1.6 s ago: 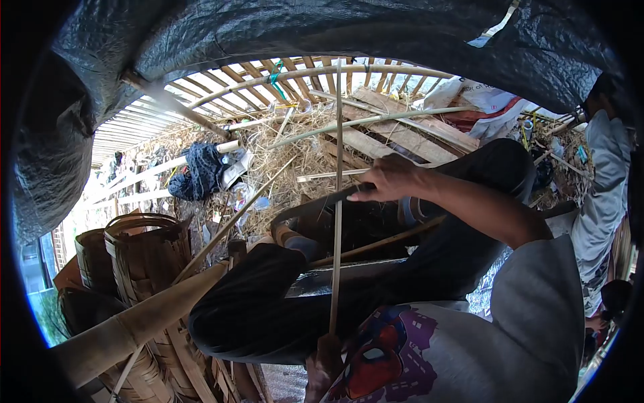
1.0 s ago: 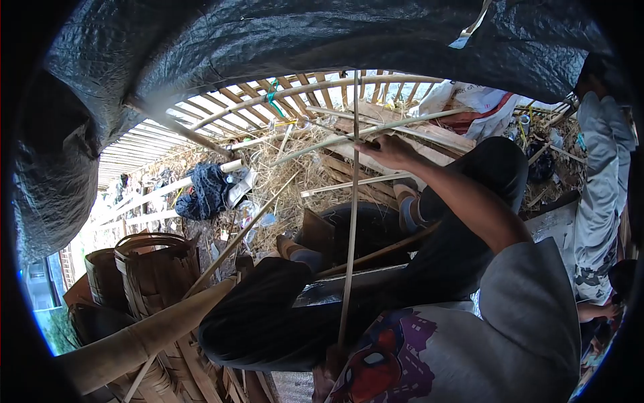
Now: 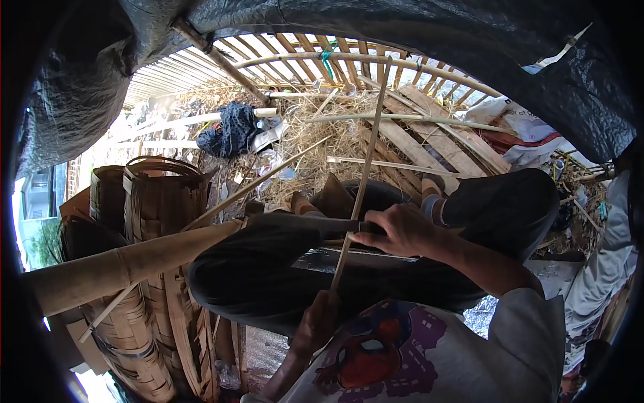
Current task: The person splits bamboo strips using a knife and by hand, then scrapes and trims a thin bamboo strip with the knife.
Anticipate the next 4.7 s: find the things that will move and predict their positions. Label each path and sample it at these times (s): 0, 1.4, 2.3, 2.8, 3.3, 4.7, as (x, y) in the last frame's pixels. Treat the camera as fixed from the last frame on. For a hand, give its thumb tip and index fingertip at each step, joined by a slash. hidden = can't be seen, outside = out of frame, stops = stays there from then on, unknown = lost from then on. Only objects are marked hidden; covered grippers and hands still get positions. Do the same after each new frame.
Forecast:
thin bamboo strip: (365, 177) (353, 193) (369, 198) (371, 191) (361, 194) (359, 202)
large dark-bladed knife: (324, 225) (352, 185) (366, 171) (342, 238) (362, 167) (348, 185)
left hand: (321, 300)/(336, 303) (333, 316)/(327, 300) (347, 323)/(336, 316) (344, 323)/(336, 314) (340, 316)/(335, 316) (316, 319)/(320, 330)
right hand: (357, 241)/(374, 231) (382, 205)/(405, 202) (392, 185)/(413, 184) (394, 217)/(395, 209) (402, 189)/(404, 180) (401, 182)/(399, 178)

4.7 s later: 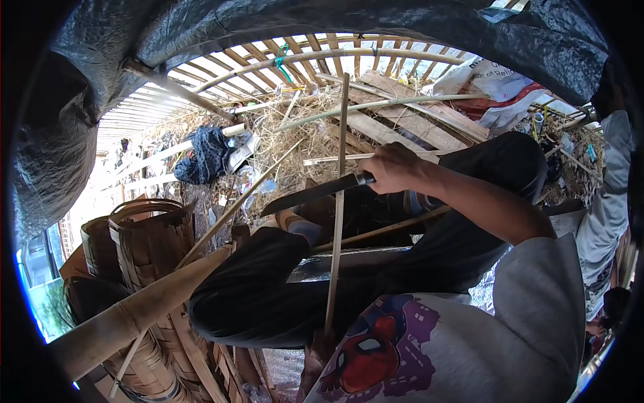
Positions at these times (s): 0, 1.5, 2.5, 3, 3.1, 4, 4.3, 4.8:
thin bamboo strip: (339, 204) (340, 193) (326, 189) (327, 193) (328, 196) (309, 202) (310, 192) (307, 196)
large dark-bladed knife: (322, 190) (304, 199) (309, 242) (317, 228) (320, 223) (349, 109) (299, 176) (296, 260)
left hand: (322, 328)/(329, 337) (333, 296)/(337, 295) (333, 274)/(331, 277) (329, 272)/(327, 273) (331, 274)/(327, 276) (319, 297)/(323, 306) (319, 289)/(327, 298) (322, 285)/(327, 293)
right hand: (375, 176)/(373, 171) (332, 219)/(346, 215) (341, 240)/(368, 217) (348, 223)/(374, 201) (350, 220)/(374, 198) (362, 123)/(381, 143) (338, 196)/(348, 191) (348, 249)/(348, 236)

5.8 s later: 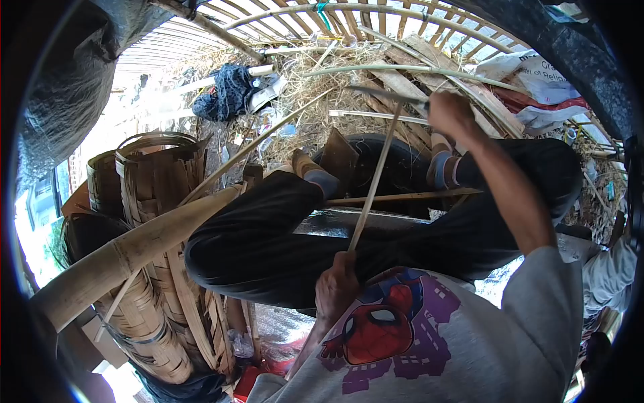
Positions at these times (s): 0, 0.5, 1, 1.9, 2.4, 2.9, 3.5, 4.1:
thin bamboo strip: (376, 179) (344, 145) (338, 137) (355, 153) (357, 158) (360, 153) (347, 143) (354, 150)
large dark-bladed knife: (392, 97) (342, 111) (310, 215) (338, 138) (349, 129) (429, 73) (326, 195) (331, 207)
left hand: (351, 256)/(350, 257) (339, 238)/(340, 248) (335, 230)/(341, 234) (344, 236)/(350, 244) (346, 239)/(352, 245) (347, 242)/(354, 247) (347, 230)/(352, 237) (349, 227)/(351, 232)
right hand: (429, 113)/(435, 112) (383, 142)/(391, 141) (374, 206)/(368, 191) (386, 152)/(387, 142) (393, 130)/(395, 127) (430, 96)/(440, 104) (382, 189)/(380, 177) (381, 192)/(380, 181)

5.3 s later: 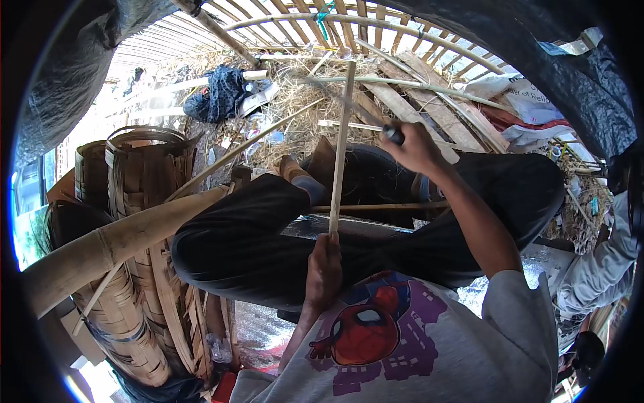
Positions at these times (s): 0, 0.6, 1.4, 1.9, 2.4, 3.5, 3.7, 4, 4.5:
thin bamboo strip: (341, 153) (346, 156) (337, 149) (330, 149) (336, 149) (327, 154) (329, 153) (338, 150) (342, 156)
large dark-bladed knife: (354, 107) (334, 164) (460, 75) (308, 195) (311, 221) (373, 118) (312, 208) (309, 222) (318, 217)
right hand: (382, 143)/(388, 137) (385, 164)/(383, 150) (463, 91)/(471, 93) (367, 202)/(369, 187) (362, 210)/(364, 201) (389, 148)/(392, 144) (363, 209)/(364, 197) (358, 223)/(360, 210) (369, 205)/(368, 194)

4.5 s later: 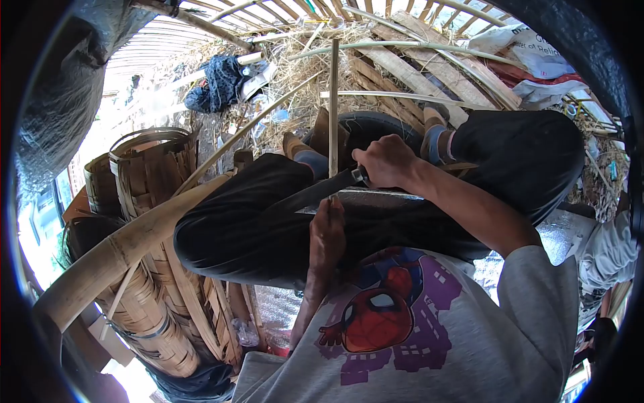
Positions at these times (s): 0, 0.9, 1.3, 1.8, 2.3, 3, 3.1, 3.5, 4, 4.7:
thin bamboo strip: (333, 125) (324, 122) (334, 122) (336, 125) (310, 129) (324, 119) (327, 122) (329, 119) (317, 123) (321, 123)
large dark-bladed knife: (317, 191) (306, 189) (314, 189) (326, 171) (421, 47) (307, 191) (310, 191) (326, 164) (389, 59) (310, 202)
left hand: (335, 202)/(340, 211) (334, 199)/(343, 205) (338, 201)/(343, 202) (339, 195)/(343, 194) (327, 209)/(334, 205) (329, 203)/(337, 208) (331, 204)/(337, 209) (331, 200)/(337, 205) (326, 205)/(336, 216) (325, 203)/(335, 217)
right hand: (369, 173)/(367, 162) (359, 190)/(362, 180) (367, 179)/(368, 168) (374, 155)/(375, 145) (431, 61)/(442, 62) (362, 180)/(360, 168) (364, 177)/(361, 166) (378, 143)/(376, 134) (395, 84)/(401, 82) (364, 183)/(359, 169)

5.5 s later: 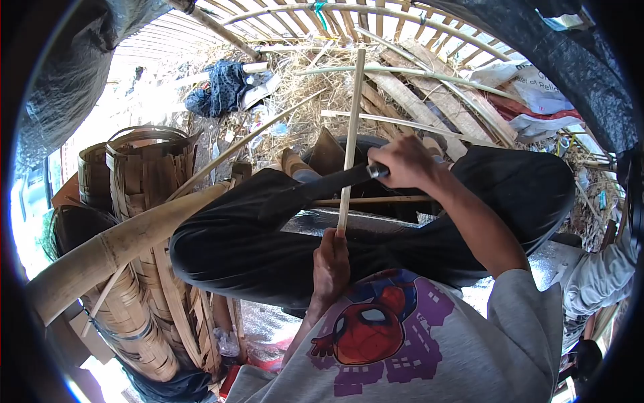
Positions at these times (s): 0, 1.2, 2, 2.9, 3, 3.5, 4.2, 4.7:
thin bamboo strip: (350, 149) (361, 152) (306, 122) (298, 52) (306, 58) (287, 58) (260, 64) (299, 55)
large dark-bladed knife: (327, 185) (394, 93) (319, 113) (304, 20) outside (287, 110) outside (301, 85)
left hand: (338, 231)/(343, 241) (346, 243)/(345, 249) (309, 181)/(323, 170) (297, 138)/(290, 111) (295, 150)/(286, 124) (282, 152)/(262, 116) (265, 146)/(253, 121) (297, 144)/(290, 125)
right hand: (380, 171)/(380, 164) (407, 111)/(415, 108) (394, 122)/(394, 105) (374, 25)/(379, 18) outside (349, 90)/(355, 69) outside (376, 77)/(373, 56)

